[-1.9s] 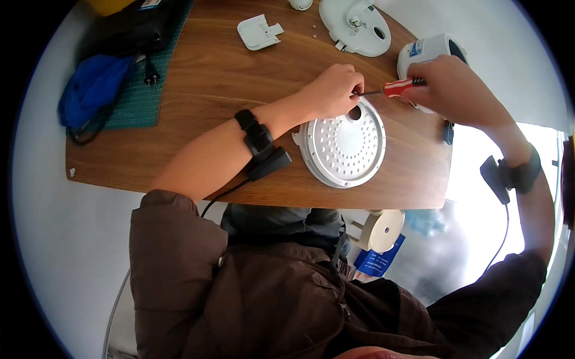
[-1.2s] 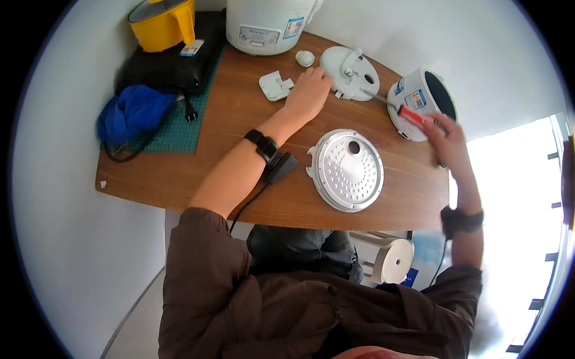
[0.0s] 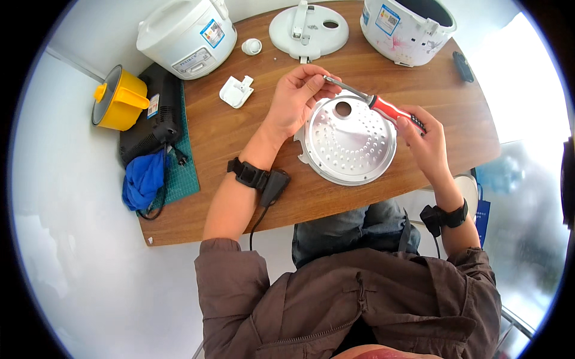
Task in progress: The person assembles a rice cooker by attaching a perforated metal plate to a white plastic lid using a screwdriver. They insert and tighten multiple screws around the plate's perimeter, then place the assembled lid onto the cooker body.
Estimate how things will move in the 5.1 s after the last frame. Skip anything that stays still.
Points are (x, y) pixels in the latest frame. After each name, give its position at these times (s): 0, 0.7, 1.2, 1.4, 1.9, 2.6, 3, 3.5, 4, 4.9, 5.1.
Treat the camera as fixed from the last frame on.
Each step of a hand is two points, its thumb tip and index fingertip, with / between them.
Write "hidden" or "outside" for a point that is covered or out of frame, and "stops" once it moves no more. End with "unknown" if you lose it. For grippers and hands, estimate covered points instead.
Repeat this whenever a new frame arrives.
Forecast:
screwdriver with stars-and-stripes handle: (383, 107) (397, 110) (380, 100) (344, 89) (315, 97) (309, 100) (309, 97) (306, 100) (301, 106) (298, 101) (301, 93)
small metal screw: (324, 77) (337, 82) (322, 99) (310, 107) (309, 116) (308, 120) (306, 120) (306, 123) stops
left hand: (319, 77)/(326, 74) (332, 83)/(338, 80) (317, 103)/(319, 98) (306, 110)/(307, 105) (305, 115)/(306, 110) (305, 116)/(305, 113) (302, 118)/(303, 113) (302, 120)/(306, 115) (303, 117)/(302, 113) (311, 108)/(303, 87) (310, 109)/(308, 91)
right hand: (396, 118)/(396, 117) (409, 121)/(409, 114) (396, 108)/(404, 90) (357, 87)/(357, 62) (316, 94)/(325, 69) (305, 93)/(313, 64) (305, 84)/(311, 59) (298, 83)/(293, 64) (311, 100)/(279, 76) (303, 91)/(274, 68) (302, 87)/(270, 71)

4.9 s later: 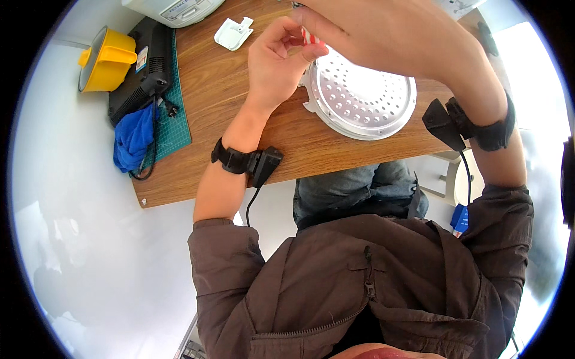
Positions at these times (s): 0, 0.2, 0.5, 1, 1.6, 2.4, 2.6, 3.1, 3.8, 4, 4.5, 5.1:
screwdriver with stars-and-stripes handle: (310, 36) (314, 27) (313, 22) (307, 32) (321, 36) (327, 28) (315, 22) (320, 36) (326, 30) (325, 26) (343, 21) (363, 4)
round perforated metal plate: (362, 90) (362, 90) (362, 90) (362, 90) (362, 90) (362, 90) (362, 90) (362, 90) (368, 97) (368, 93) (369, 90) (388, 88)
left hand: (324, 49)/(316, 25) (322, 49)/(322, 30) (317, 43)/(317, 27) (311, 47)/(303, 21) (317, 50)/(317, 29) (324, 53)/(320, 36) (319, 46)/(319, 31) (318, 52)/(319, 48) (325, 102)/(332, 55) (328, 103)/(332, 56) (326, 97)/(327, 50) (339, 93)/(336, 49)
right hand: (317, 19)/outside (316, 15)/outside (314, 10)/outside (318, 13)/outside (322, 2)/outside (324, 28)/outside (315, 23)/outside (314, 19)/outside (320, 15)/outside (323, 12)/outside (336, 4)/outside (338, 11)/outside

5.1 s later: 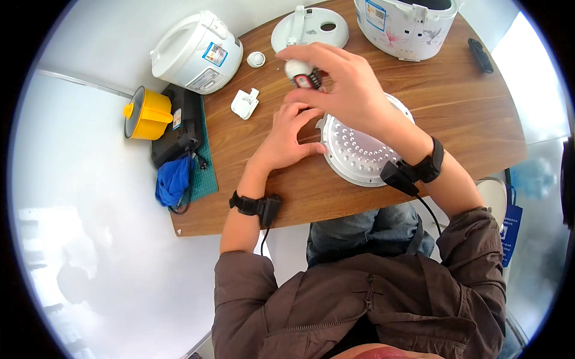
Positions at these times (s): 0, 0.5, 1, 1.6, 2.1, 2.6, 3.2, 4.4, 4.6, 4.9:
screwdriver with stars-and-stripes handle: (310, 83) (340, 32) (356, 6) (365, 7) (358, 4) (362, 11) (348, 24) (294, 110) (293, 115) (295, 116)
round perforated metal plate: (368, 140) (370, 135) (351, 121) stops
small metal screw: hidden hidden hidden hidden (313, 66) (321, 79) (329, 89) (321, 145) (317, 147) (315, 143)
left hand: (328, 151)/(323, 111) (332, 165)/(339, 129) (292, 107)/(293, 93) (273, 73)/(273, 73) (305, 73)/(307, 69) (319, 80)/(319, 79) (329, 90)/(326, 88) (314, 147)/(316, 140) stops
right hand: (293, 96)/(282, 58) outside outside outside outside outside outside (296, 102)/(256, 78) (295, 100)/(256, 81) (295, 103)/(261, 85)

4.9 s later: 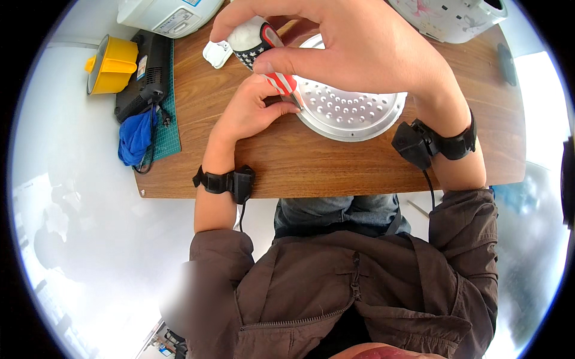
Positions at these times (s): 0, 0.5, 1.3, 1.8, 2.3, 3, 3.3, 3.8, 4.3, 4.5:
screwdriver with stars-and-stripes handle: (277, 76) (276, 84) (274, 71) (261, 93) (268, 69) (251, 67) (270, 62) (290, 80) (287, 80) (284, 80)
left hand: (296, 110)/(298, 102) (295, 108)/(297, 100) (296, 108)/(295, 94) (287, 102)/(287, 80) (268, 92)/(249, 39) (273, 72)/(250, 44) (279, 81)/(273, 55) (295, 76)/(291, 44) (285, 77)/(285, 41) (282, 81)/(281, 36)
right hand: (281, 57)/(230, 25) (254, 72)/(230, 49) (274, 86)/(270, 55) (290, 112)/(294, 70) (269, 69)/(283, 36) (249, 79)/(274, 49) (236, 96)/(239, 49) (239, 79)/(213, 36) (236, 76)/(214, 28) (237, 78)/(217, 30)

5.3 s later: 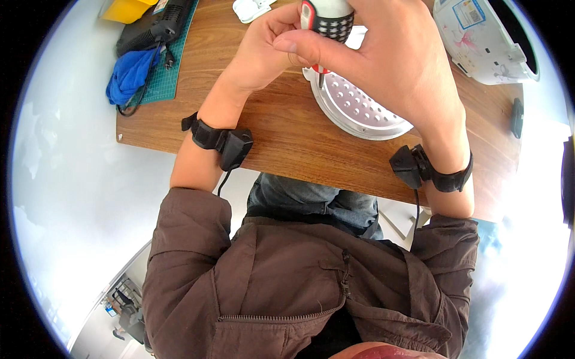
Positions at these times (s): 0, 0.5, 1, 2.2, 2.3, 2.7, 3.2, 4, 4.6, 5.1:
screwdriver with stars-and-stripes handle: (324, 49) (326, 57) (337, 45) hidden hidden hidden (511, 35) (512, 39) (495, 29) (508, 31)
round perforated metal plate: (362, 92) (362, 92) (372, 94) stops
left hand: (303, 49)/(312, 15) (329, 100)/(347, 47) (332, 117)/(353, 78) (329, 34)/(332, 26) (334, 20)/(334, 14) (346, 8)/(346, 2) (349, 11)/(355, 5) (344, 9)/(346, 5) (348, 15)/(348, 11) (352, 17)/(351, 13)
right hand: (294, 36)/outside (339, 50)/outside (335, 39)/outside unknown

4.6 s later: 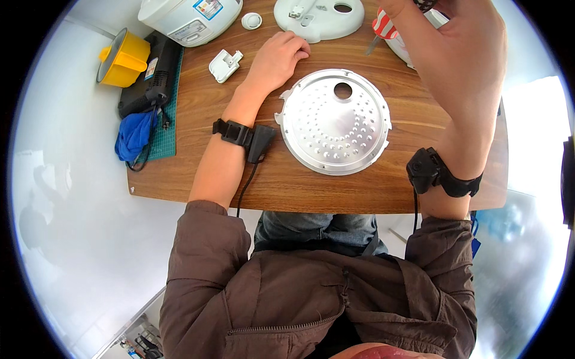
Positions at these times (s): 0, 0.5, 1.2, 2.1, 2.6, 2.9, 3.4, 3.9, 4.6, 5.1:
screwdriver with stars-and-stripes handle: (387, 23) (403, 16) (395, 18) (370, 24) (369, 25) (366, 24) (395, 33) (417, 76) (397, 80) (409, 80)
small metal screw: hidden hidden hidden (335, 66) (334, 69) (329, 69) (362, 77) (388, 105) (384, 108) (389, 111)
left hand: (304, 54)/(304, 50) (307, 55)/(306, 52) (309, 54)/(306, 50) (331, 65)/(333, 52) (330, 71)/(334, 57) (326, 68)/(331, 57) (359, 80)/(366, 63) (387, 105)/(391, 97) (383, 107)/(387, 100) (380, 108)/(387, 98)

